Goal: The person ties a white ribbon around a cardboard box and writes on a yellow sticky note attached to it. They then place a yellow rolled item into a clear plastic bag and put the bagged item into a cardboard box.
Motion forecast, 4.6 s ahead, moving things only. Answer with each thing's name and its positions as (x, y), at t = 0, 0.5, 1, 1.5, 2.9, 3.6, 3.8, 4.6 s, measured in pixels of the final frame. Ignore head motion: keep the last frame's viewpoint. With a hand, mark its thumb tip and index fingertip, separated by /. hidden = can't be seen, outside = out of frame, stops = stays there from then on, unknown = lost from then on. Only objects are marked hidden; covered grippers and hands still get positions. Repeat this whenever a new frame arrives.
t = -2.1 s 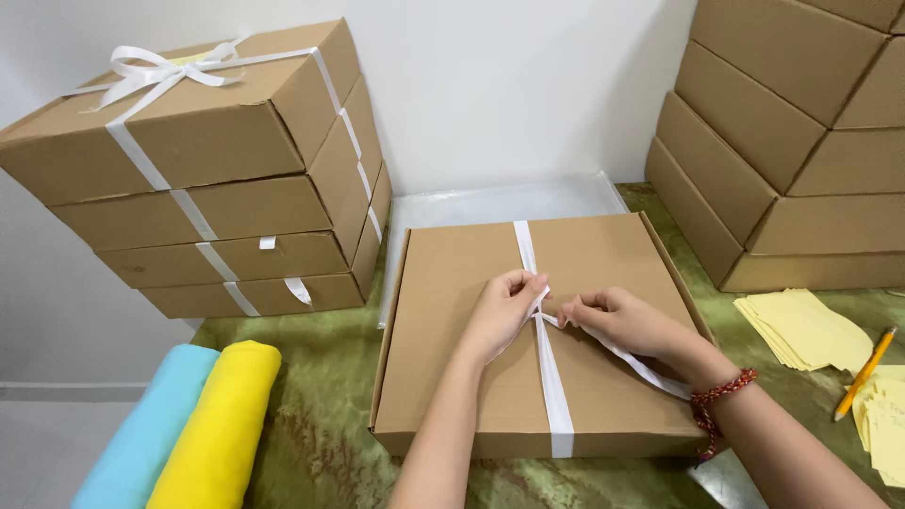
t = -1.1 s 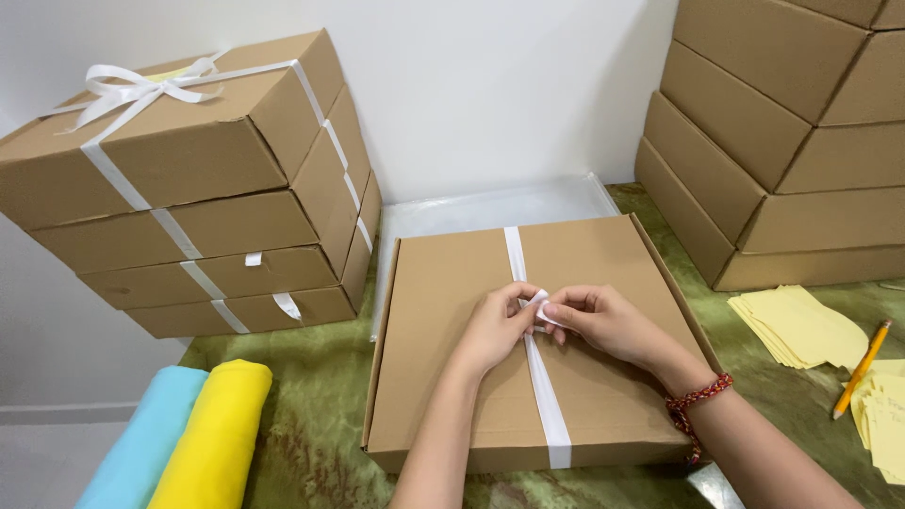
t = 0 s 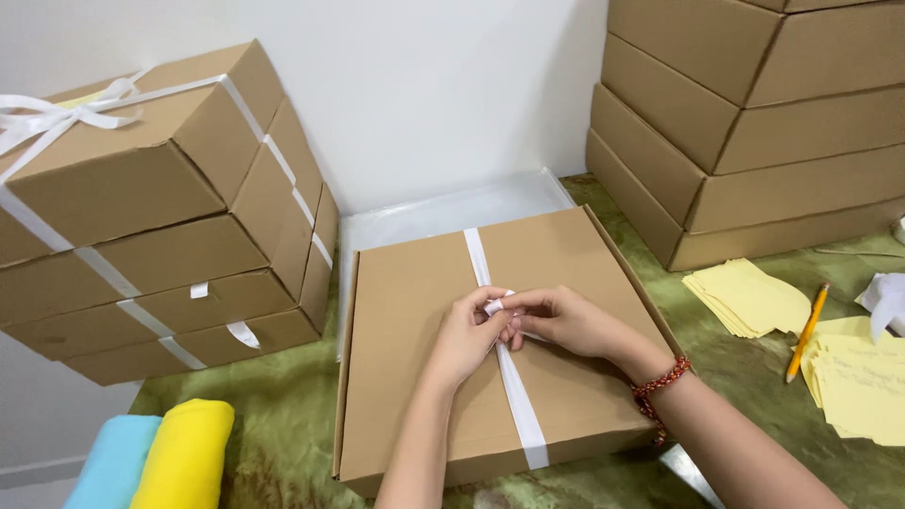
white ribbon: (498, 314) (501, 313) (501, 308) (501, 313) (509, 322) (516, 319) (515, 318) (521, 312)
left hand: (507, 316)/(513, 297) (508, 313)/(507, 295) (509, 312)/(495, 293) (510, 311)/(510, 290) (515, 315)/(524, 316) (514, 322)/(524, 321) (515, 317)/(527, 313) (518, 316)/(532, 306)
right hand: (513, 322)/(489, 318) (513, 325)/(507, 309) (508, 326)/(506, 329) (513, 317)/(515, 331) (521, 305)/(510, 305) (527, 305)/(520, 305) (525, 289)/(521, 299) (535, 306)/(527, 297)

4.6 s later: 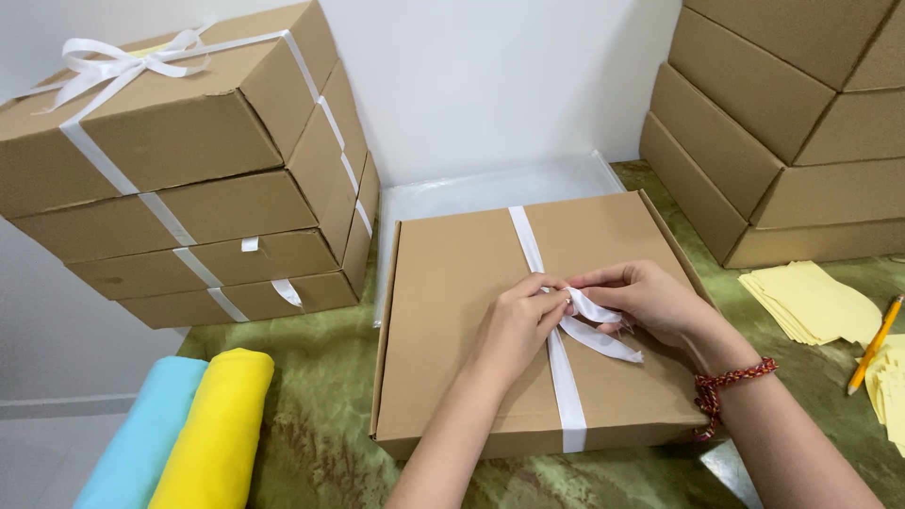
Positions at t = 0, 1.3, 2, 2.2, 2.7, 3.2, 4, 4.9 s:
white ribbon: (561, 303) (549, 305) (546, 316) stops
left hand: (558, 306)/(574, 297) (539, 310)/(552, 285) (542, 349)/(546, 346) (521, 344)/(533, 344) (543, 319)/(539, 311) (544, 321)/(543, 313) (544, 320)/(543, 316) (549, 320)/(543, 294)
right hand: (576, 298)/(568, 288) (595, 303)/(584, 288) (567, 314)/(563, 303) (567, 309)/(565, 305) (567, 307)/(565, 296) (569, 309)/(558, 304) (586, 328)/(588, 326) (615, 353)/(611, 350)

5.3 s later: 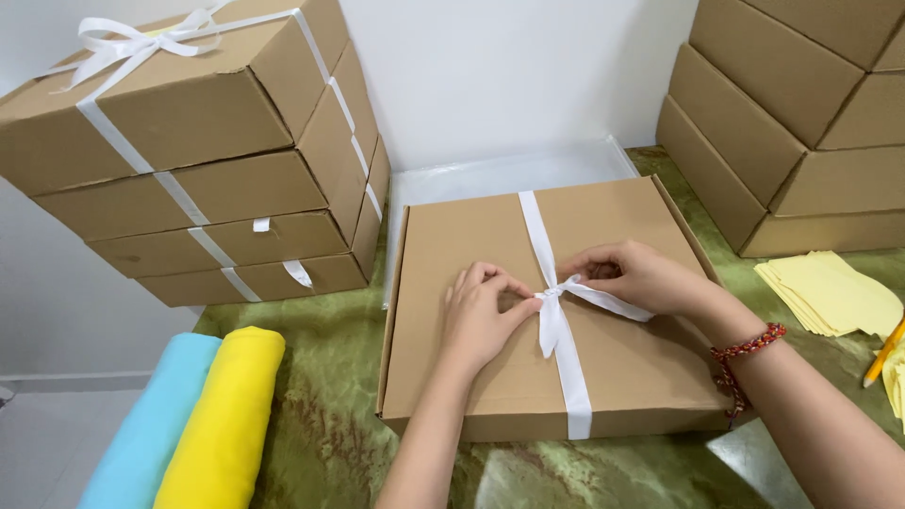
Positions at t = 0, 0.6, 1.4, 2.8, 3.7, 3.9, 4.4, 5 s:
yellow sticky note: (837, 290) (837, 290) (837, 290) (837, 290) (837, 290) (837, 290) (858, 279) (897, 195)
left hand: (538, 304)/(528, 299) (536, 293)/(540, 285) (520, 302)/(527, 275) (507, 298)/(516, 262) (854, 334)/(863, 303) (850, 319)/(847, 306) (847, 290)/(845, 299) (858, 176)/(857, 177)
right hand: (578, 284)/(562, 277) (578, 290)/(574, 287) (581, 294)/(579, 294) (651, 316)/(628, 284) (883, 322)/(885, 319) (879, 321)/(883, 320) (892, 322)/(878, 322) (888, 317)/(879, 321)

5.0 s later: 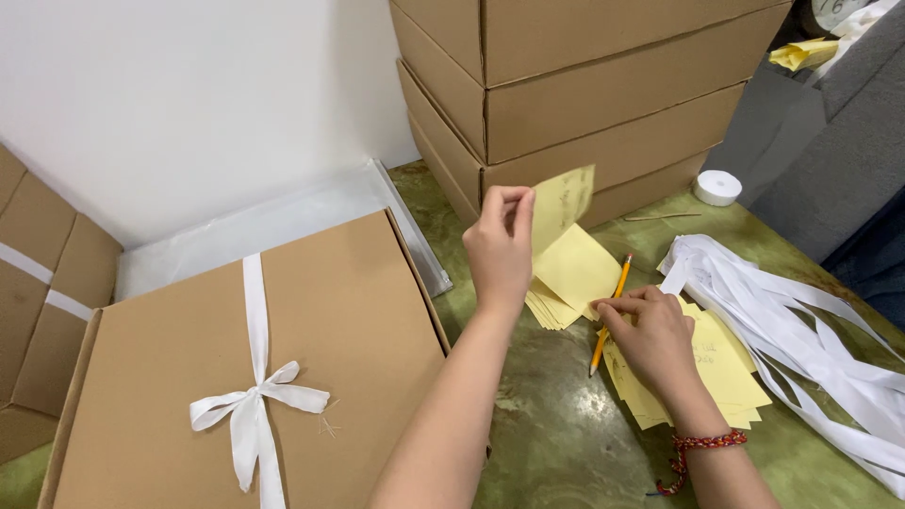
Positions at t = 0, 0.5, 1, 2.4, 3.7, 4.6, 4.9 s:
yellow sticky note: (560, 206) (617, 249) (600, 253) (582, 246) (468, 274) (349, 291) (335, 304)
yellow pencil: (611, 314) (611, 314) (611, 314) (626, 304) (626, 245) (389, 182) (375, 218)
left hand: (527, 195)/(529, 195) (612, 284)/(619, 277) (571, 252)/(546, 207) (561, 242)/(546, 208) (448, 276)/(432, 222) (314, 299)/(290, 275) (320, 318)/(278, 275)
right hand: (599, 307)/(599, 307) (622, 272)/(605, 299) (618, 275)/(608, 295) (608, 352)/(620, 370) (586, 306)/(584, 305) (296, 256)/(293, 255) (303, 273)/(295, 271)

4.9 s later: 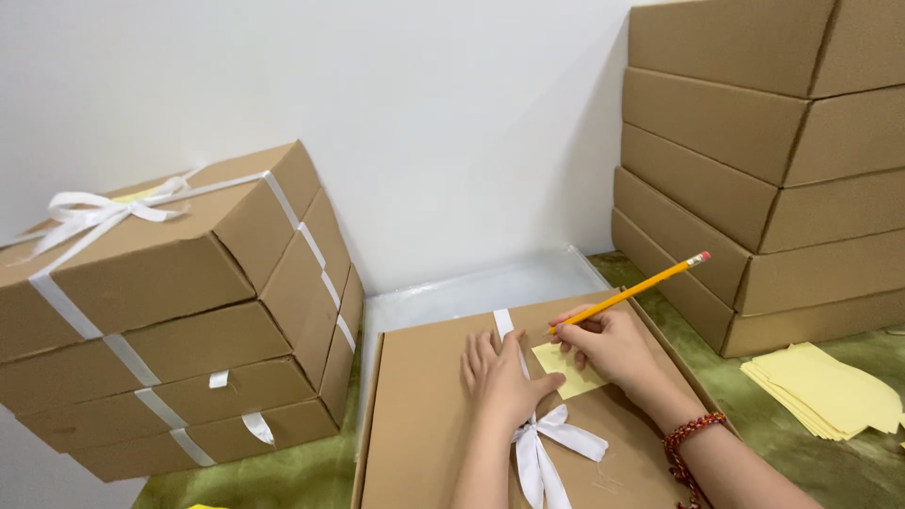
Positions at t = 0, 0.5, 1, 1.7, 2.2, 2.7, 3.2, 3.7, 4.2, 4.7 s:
yellow pencil: (629, 293) (608, 304) (611, 304) (606, 295) (611, 293) (619, 288) (650, 294) (627, 296) stops
left hand: (561, 378)/(519, 333) (567, 386)/(529, 345) (568, 385)/(531, 350) (568, 385)/(532, 347) (569, 385)/(531, 347) (570, 387)/(532, 347) (563, 385)/(525, 332) (561, 384)/(529, 344) stops
right hand: (562, 331)/(550, 329) (547, 353)/(545, 346) (551, 352)/(549, 346) (555, 354)/(551, 348) (557, 351)/(555, 345) (563, 348)/(562, 341) (565, 326)/(563, 329) (562, 345)/(560, 338) stops

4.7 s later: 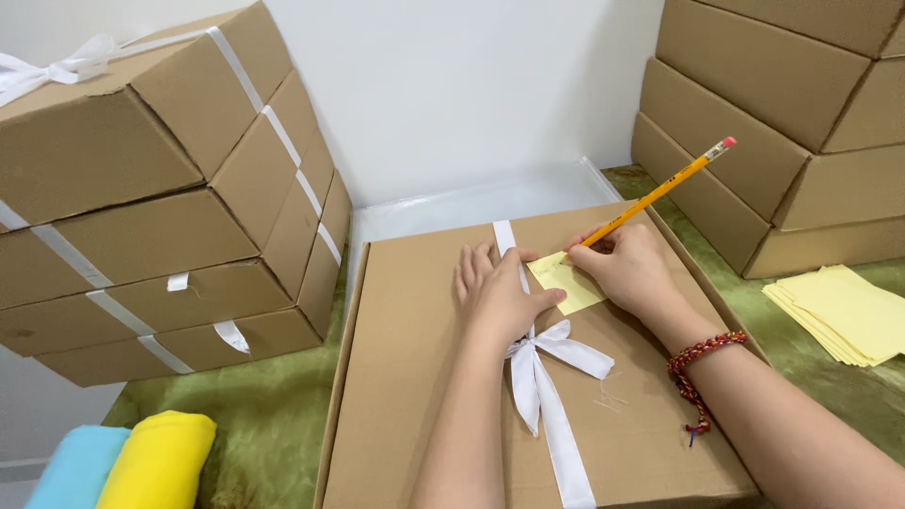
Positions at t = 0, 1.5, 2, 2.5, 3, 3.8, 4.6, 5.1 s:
yellow pencil: (649, 199) (648, 191) (654, 191) (657, 189) (660, 191) (668, 184) (675, 181) (689, 186)
right hand: (566, 256)/(567, 251) (576, 252)/(576, 253) (577, 252)/(577, 251) (580, 247)/(582, 250) (584, 248)/(581, 247) (591, 244)/(588, 246) (597, 240)/(597, 241) (600, 242)/(594, 244)

